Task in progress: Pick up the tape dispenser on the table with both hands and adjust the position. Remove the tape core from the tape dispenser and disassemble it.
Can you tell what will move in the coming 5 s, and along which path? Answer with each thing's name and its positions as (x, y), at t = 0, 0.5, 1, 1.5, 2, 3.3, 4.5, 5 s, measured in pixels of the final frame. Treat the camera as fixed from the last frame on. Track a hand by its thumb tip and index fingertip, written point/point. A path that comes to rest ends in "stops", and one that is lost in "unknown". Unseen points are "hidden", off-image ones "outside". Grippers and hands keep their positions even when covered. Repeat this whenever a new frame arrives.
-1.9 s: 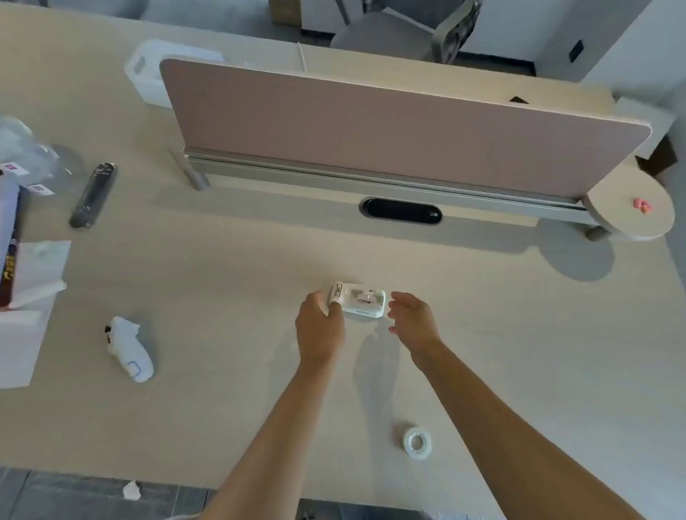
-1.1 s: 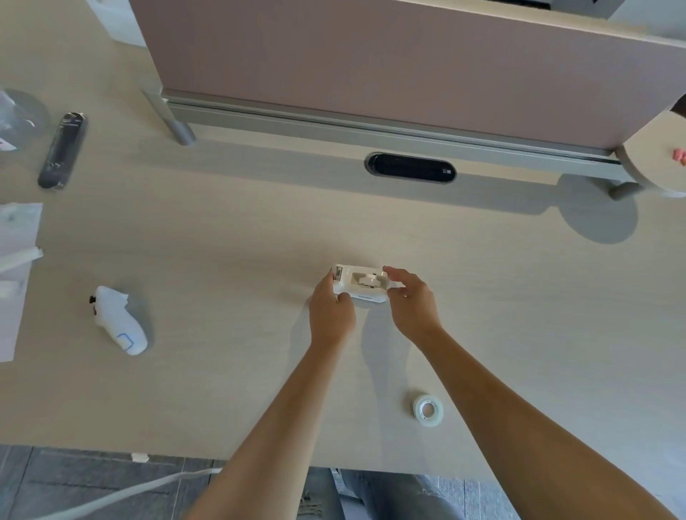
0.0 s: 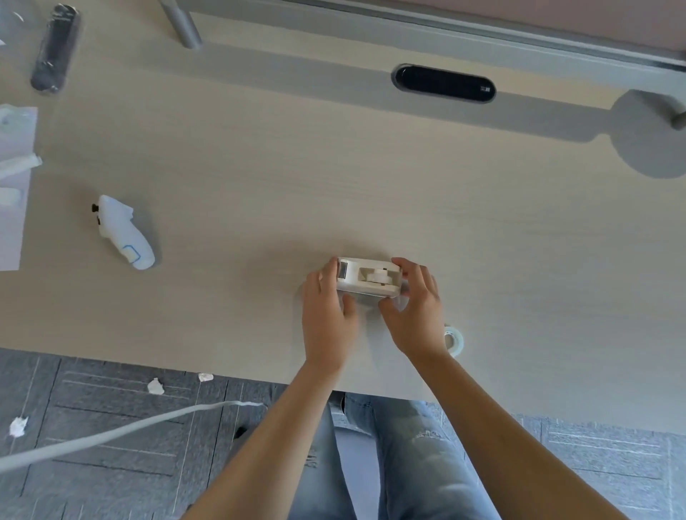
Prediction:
white tape dispenser: (369, 278) (369, 276) (370, 291) (367, 298) (369, 300) (365, 295) stops
small white tape core hub: (378, 276) (380, 274) (378, 297) (377, 300) (377, 303) (420, 386) (418, 384) (441, 392)
empty white tape ring: (378, 279) (381, 273) (382, 275) (379, 278) (377, 281) (425, 353) (417, 353) (437, 362)
left hand: (342, 298)/(333, 260) (346, 295)/(331, 264) (348, 312)/(339, 285) (346, 312)/(338, 285) (345, 312)/(337, 286) (404, 377)/(419, 381) (408, 383)/(410, 389) (432, 391)/(433, 388)
right hand: (386, 304)/(392, 262) (370, 294)/(399, 258) (370, 316)/(395, 281) (388, 312)/(391, 296) (381, 304)/(382, 302) (429, 402)/(423, 382) (419, 382)/(429, 375) (442, 393)/(450, 387)

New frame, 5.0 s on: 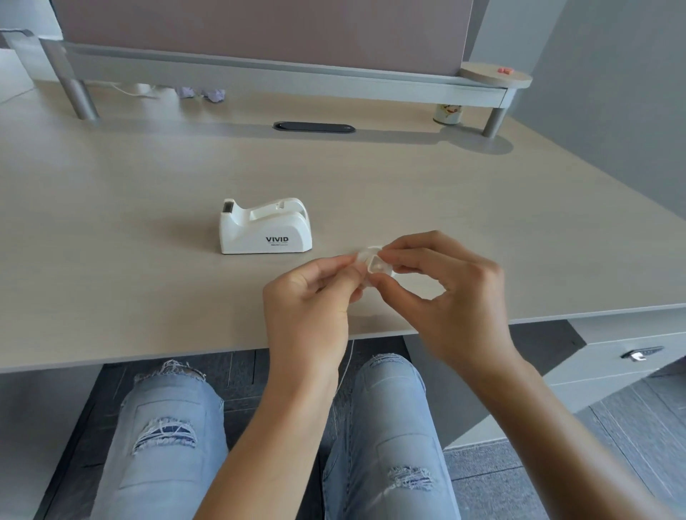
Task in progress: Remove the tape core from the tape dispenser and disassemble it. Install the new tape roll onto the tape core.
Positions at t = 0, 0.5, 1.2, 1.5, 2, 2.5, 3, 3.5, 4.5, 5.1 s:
clear tape roll: (381, 259) (381, 259) (384, 260) (386, 260) (389, 287) (377, 273) (359, 226) (356, 213) (365, 212) (359, 209)
small white tape core hub: (377, 265) (440, 271) (480, 234) (456, 235) (435, 240) (431, 247) (425, 226) (405, 212) (377, 203) (370, 206)
empty white tape ring: (369, 265) (426, 272) (446, 260) (415, 255) stops
left hand: (364, 262)/(364, 257) (415, 271)/(412, 266) (441, 243)/(435, 238) (374, 280)/(379, 252) (404, 329)/(388, 292) (378, 274)/(378, 275) (347, 227)/(355, 224) (350, 220)/(354, 211) (339, 225)/(372, 209) (361, 230)/(374, 201)
right hand: (381, 270)/(387, 256) (445, 280)/(446, 271) (491, 235)/(486, 226) (466, 233)/(461, 222) (447, 238)/(438, 230) (446, 247)/(438, 234) (421, 239)/(427, 214) (412, 222)/(418, 201) (388, 210)/(388, 189) (393, 210)/(381, 188)

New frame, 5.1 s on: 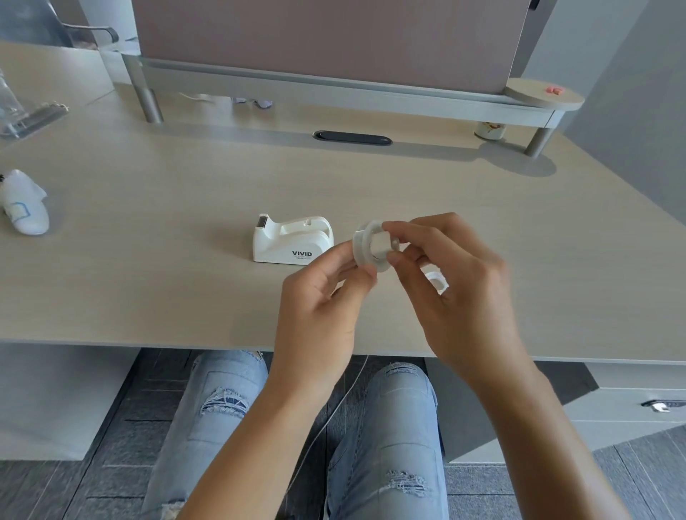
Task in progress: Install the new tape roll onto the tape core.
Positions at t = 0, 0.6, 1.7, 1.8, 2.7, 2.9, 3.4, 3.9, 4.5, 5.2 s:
clear tape roll: (372, 247) (361, 246) (341, 256) (336, 256) (276, 261) (283, 266) (323, 250) (338, 251) (331, 240) (345, 217)
small white tape core hub: (383, 243) (375, 243) (349, 253) (343, 252) (278, 261) (284, 268) (325, 250) (339, 251) (334, 241) (344, 217)
left hand: (371, 266)/(385, 241) (358, 257)/(370, 249) (320, 257)/(350, 254) (311, 256)/(342, 253) (266, 265)/(271, 257) (272, 269)/(278, 264) (313, 249)/(316, 248) (328, 252)/(327, 250) (328, 243)/(320, 238) (328, 215)/(334, 204)
right hand: (403, 249)/(394, 228) (394, 249)/(383, 228) (369, 259)/(361, 238) (360, 257)/(352, 238) (284, 271)/(283, 266) (292, 274)/(290, 271) (333, 256)/(331, 250) (347, 257)/(341, 254) (353, 247)/(360, 241) (351, 217)/(345, 213)

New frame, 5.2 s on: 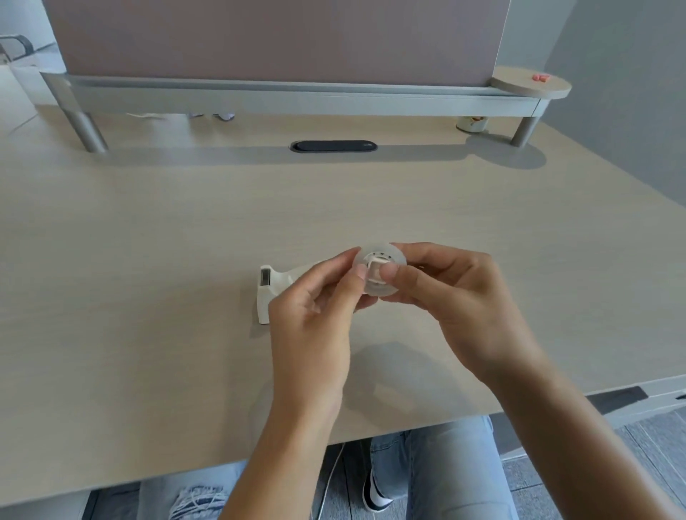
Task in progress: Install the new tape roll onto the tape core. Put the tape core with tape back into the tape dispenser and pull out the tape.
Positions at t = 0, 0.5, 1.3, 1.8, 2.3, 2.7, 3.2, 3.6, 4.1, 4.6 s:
white tape dispenser: (277, 289) (277, 289) (305, 296) (327, 299) (331, 297) (310, 297) (313, 296) stops
clear tape roll: (379, 268) (377, 270) (339, 256) (334, 259) (329, 267) (325, 266) (318, 270) (310, 273) (312, 272) (317, 273)
small white tape core hub: (378, 269) (377, 271) (339, 259) (334, 260) (328, 272) (326, 271) hidden hidden hidden (318, 279)
left hand: (357, 268)/(361, 252) (357, 269)/(356, 255) (296, 305)/(253, 275) (314, 297)/(304, 265) (310, 293)/(308, 262) (280, 304)/(266, 278) (291, 307)/(261, 272) (293, 305)/(260, 271) (296, 310)/(263, 274) (289, 307)/(267, 272)
right hand: (391, 271)/(376, 261) (388, 271)/(379, 260) (344, 261)/(343, 251) (344, 262)/(344, 250) (331, 273)/(331, 258) (331, 267)/(319, 265) (320, 267)/(309, 265) (313, 260)/(305, 263) (309, 265)/(301, 261) (337, 272)/(327, 244)

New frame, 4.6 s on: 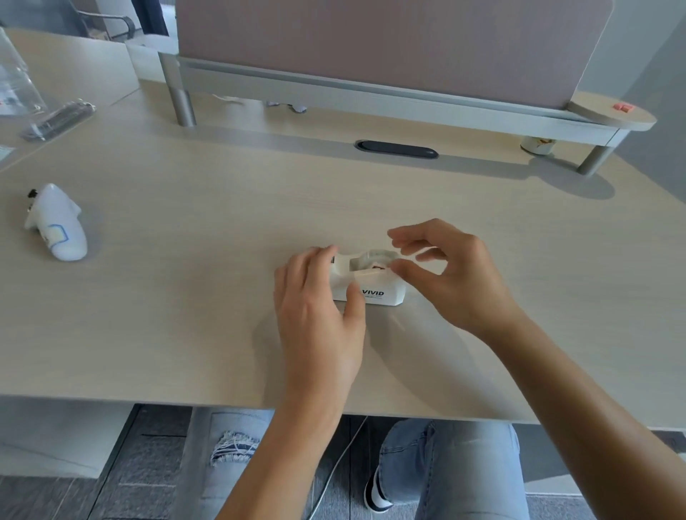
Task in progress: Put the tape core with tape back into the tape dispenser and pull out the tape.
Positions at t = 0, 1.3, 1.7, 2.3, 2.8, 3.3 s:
clear tape roll: (377, 261) (394, 261) (367, 259) (360, 261) hidden hidden
left hand: (349, 285)/(335, 251) (373, 245)/(381, 254) (340, 232)/(338, 238) (310, 241)/(315, 253) (288, 252)/(299, 256) (285, 260)/(293, 261)
right hand: (397, 262)/(392, 235) (392, 256)/(388, 250) (376, 257)/(372, 245) (363, 250)/(367, 250) (330, 244)/(334, 250) (325, 249)/(341, 249)

